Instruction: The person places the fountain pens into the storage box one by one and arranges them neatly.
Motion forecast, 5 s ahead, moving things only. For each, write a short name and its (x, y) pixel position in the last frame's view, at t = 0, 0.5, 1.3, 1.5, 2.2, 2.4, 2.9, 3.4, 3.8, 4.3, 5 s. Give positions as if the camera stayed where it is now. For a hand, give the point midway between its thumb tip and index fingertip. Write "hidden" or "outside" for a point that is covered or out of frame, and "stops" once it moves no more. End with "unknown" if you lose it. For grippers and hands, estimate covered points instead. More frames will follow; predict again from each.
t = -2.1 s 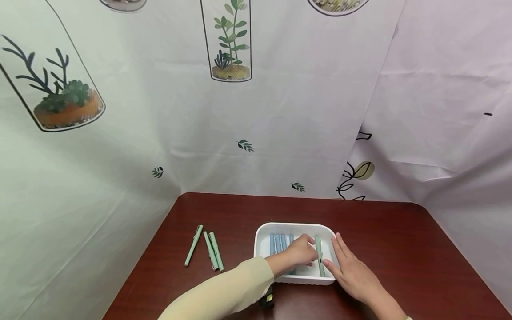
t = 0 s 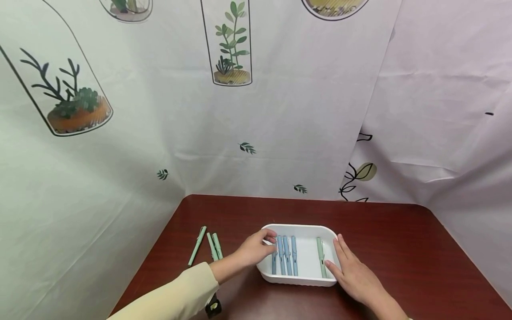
left hand: (274, 246) (257, 243) (207, 228) (202, 227) (189, 232) (189, 233) (192, 236) (193, 238) (192, 241) (192, 245) (189, 241)

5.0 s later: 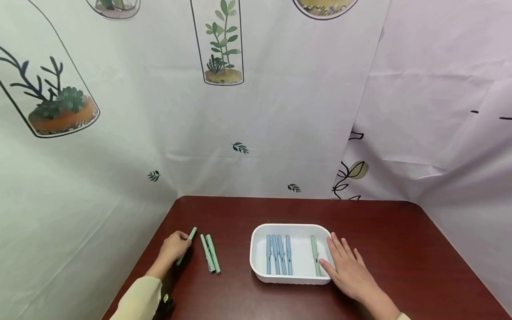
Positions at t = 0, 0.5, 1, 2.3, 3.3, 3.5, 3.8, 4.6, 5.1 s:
light green fountain pen: (187, 245) (190, 245) (193, 245) (221, 248) (240, 244) (243, 241) (248, 239) (267, 239) (277, 242)
left hand: (181, 243) (183, 239) (189, 240) (218, 239) (238, 233) (240, 230) (245, 230) (263, 230) (274, 233)

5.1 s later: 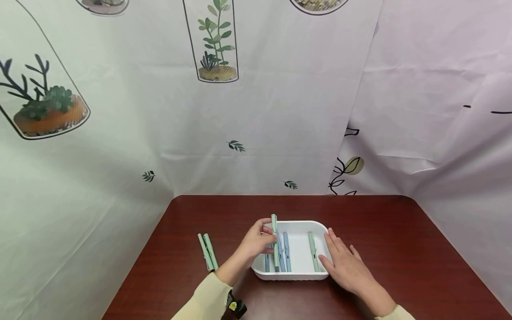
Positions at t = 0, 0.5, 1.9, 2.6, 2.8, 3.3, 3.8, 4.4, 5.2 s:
light green fountain pen: (275, 240) (282, 243) (300, 246) (305, 249) (305, 250) stops
left hand: (272, 231) (280, 236) (299, 241) (304, 245) (304, 246) (306, 252) (303, 250) (300, 247) (299, 243)

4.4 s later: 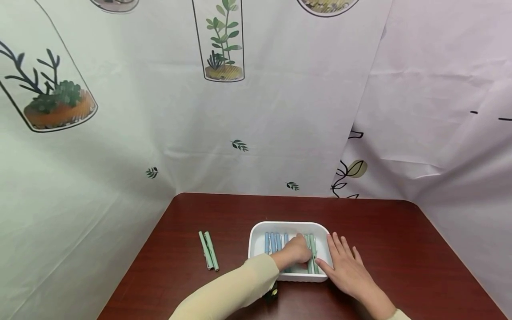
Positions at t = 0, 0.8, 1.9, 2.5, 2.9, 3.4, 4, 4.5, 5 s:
left hand: (301, 248) (300, 244) (275, 236) (241, 230) (222, 227) (202, 232) (194, 233) (193, 236) (192, 240)

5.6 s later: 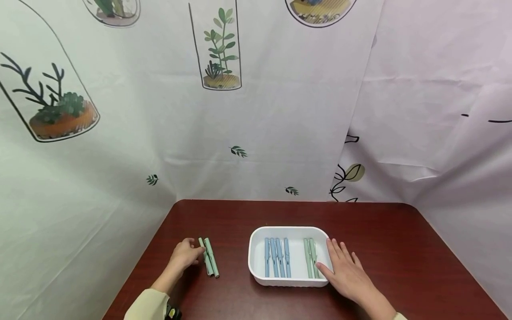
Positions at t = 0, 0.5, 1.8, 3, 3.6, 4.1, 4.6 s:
light green fountain pen: (206, 257) (207, 256) (203, 256) (200, 260) (196, 263) (198, 262) (203, 263)
left hand: (193, 248) (195, 250) (195, 251) (195, 266) (198, 272) (199, 267) (205, 263)

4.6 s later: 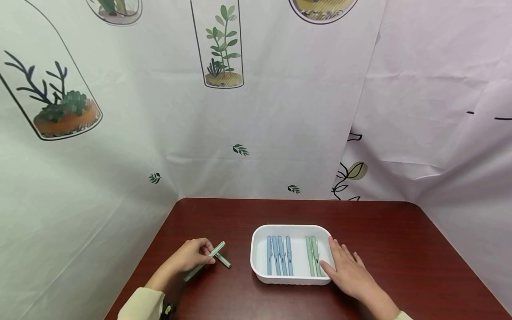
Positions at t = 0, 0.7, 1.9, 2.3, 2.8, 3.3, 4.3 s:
light green fountain pen: (206, 260) (221, 258) (237, 252) (247, 253) (260, 250) (274, 245) (295, 247)
left hand: (208, 261) (223, 254) (237, 249) (247, 249) (262, 246) (275, 240) (296, 243)

